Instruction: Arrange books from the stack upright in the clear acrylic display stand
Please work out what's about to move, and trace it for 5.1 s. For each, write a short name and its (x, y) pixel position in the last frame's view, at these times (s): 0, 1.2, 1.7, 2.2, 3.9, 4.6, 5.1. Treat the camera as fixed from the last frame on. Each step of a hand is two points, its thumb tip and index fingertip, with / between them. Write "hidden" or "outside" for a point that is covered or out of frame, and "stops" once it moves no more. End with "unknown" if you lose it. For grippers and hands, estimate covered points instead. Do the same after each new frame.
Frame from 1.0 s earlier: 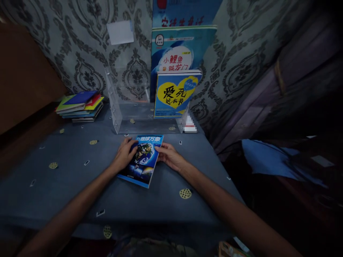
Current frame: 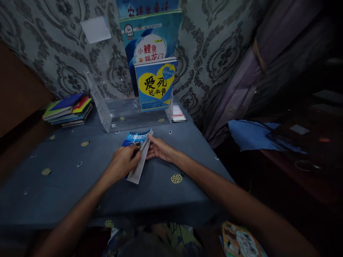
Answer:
blue book with Earth cover: (137, 152) (139, 134) (141, 137) (142, 139) (153, 105) (155, 92) (156, 99)
left hand: (140, 151)/(140, 156) (119, 125)/(129, 132) unknown
right hand: (147, 133)/(139, 145) (155, 127)/(147, 122) (153, 138)/(153, 131) (154, 141)/(154, 130) (165, 109)/(165, 104) unknown

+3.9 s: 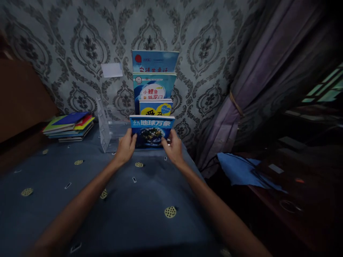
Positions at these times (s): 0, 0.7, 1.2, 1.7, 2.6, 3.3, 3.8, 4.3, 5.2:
blue book with Earth cover: (151, 133) (154, 122) (154, 127) (155, 132) (155, 132) (155, 133) stops
left hand: (136, 134)/(136, 135) (141, 124)/(141, 125) (141, 127)/(141, 130) (141, 133)/(140, 133) (141, 133)/(140, 133) (142, 132)/(141, 131) (144, 138)/(143, 134) (136, 135)/(137, 132) (81, 122)/(78, 124)

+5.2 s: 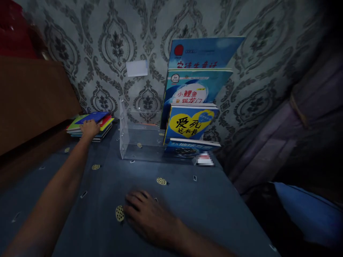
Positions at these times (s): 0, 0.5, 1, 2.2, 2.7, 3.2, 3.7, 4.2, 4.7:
thin indigo notice booklet: (94, 118) (92, 120) (78, 141) hidden (116, 195) (135, 189) (137, 187) (137, 190) (163, 211)
left hand: (101, 124)/(97, 125) (94, 126)/(94, 127) (98, 147)/(98, 148) unknown
right hand: (127, 220)/(123, 211) (127, 219)/(123, 213) (127, 221)/(122, 213) (130, 211)/(129, 201) (132, 204)/(132, 188) (140, 211)/(141, 190) (146, 220)/(145, 195) (151, 221)/(146, 204) (154, 214)/(147, 204)

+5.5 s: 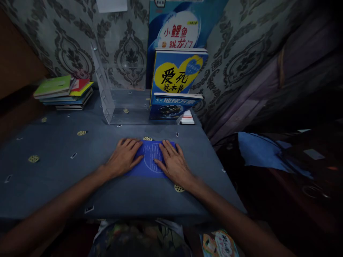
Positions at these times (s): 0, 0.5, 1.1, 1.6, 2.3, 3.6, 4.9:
thin indigo notice booklet: (148, 158) (148, 158) (152, 159) (154, 159) (154, 159) (151, 158) (149, 169)
left hand: (144, 155)/(145, 144) (144, 157)/(143, 143) (140, 155)/(142, 144) (165, 170)/(178, 170) (155, 186)/(172, 188) (127, 145)/(132, 141) (133, 180)/(150, 171)
right hand: (155, 158)/(158, 145) (155, 158)/(158, 145) (173, 156)/(166, 148) (178, 152)/(169, 144) (169, 160)/(168, 145) (168, 161)/(167, 148) (173, 184)/(170, 167)

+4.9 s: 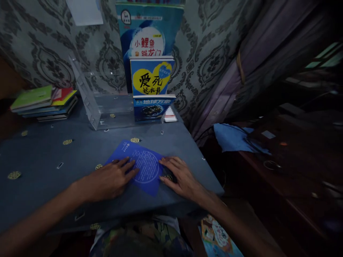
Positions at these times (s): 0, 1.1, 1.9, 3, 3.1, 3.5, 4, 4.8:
thin indigo notice booklet: (137, 166) (142, 148) (142, 156) stops
left hand: (123, 180)/(139, 169) (129, 142)/(133, 141) (126, 149)/(130, 142) (143, 150)/(149, 144) (147, 152)/(154, 147) (151, 177)/(165, 176) (139, 185)/(155, 183) (129, 151)/(134, 144)
right hand: (160, 177)/(156, 162) (159, 146)/(159, 148) (128, 149)/(120, 138) (152, 137)/(146, 131) (152, 137)/(146, 131) (151, 138)/(145, 132) (149, 144)/(145, 134) (148, 145)/(144, 135)

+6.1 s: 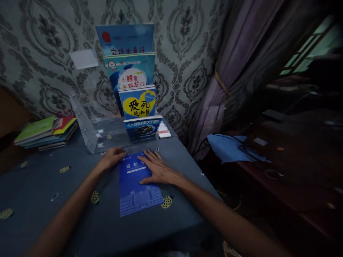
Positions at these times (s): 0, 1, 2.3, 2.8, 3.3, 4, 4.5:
thin indigo notice booklet: (138, 181) (140, 157) (143, 124) (141, 127) stops
left hand: (127, 153)/(125, 155) (128, 156)/(128, 153) (129, 128)/(131, 132) (127, 131)/(128, 133) (128, 133)/(127, 134) (126, 129)/(128, 129) (127, 129)/(129, 133)
right hand: (138, 186)/(137, 156) (148, 152)/(148, 153) (154, 122)/(152, 121) (153, 126)/(152, 127) (154, 125)/(157, 123) (155, 124)/(154, 126) (155, 124)/(156, 127)

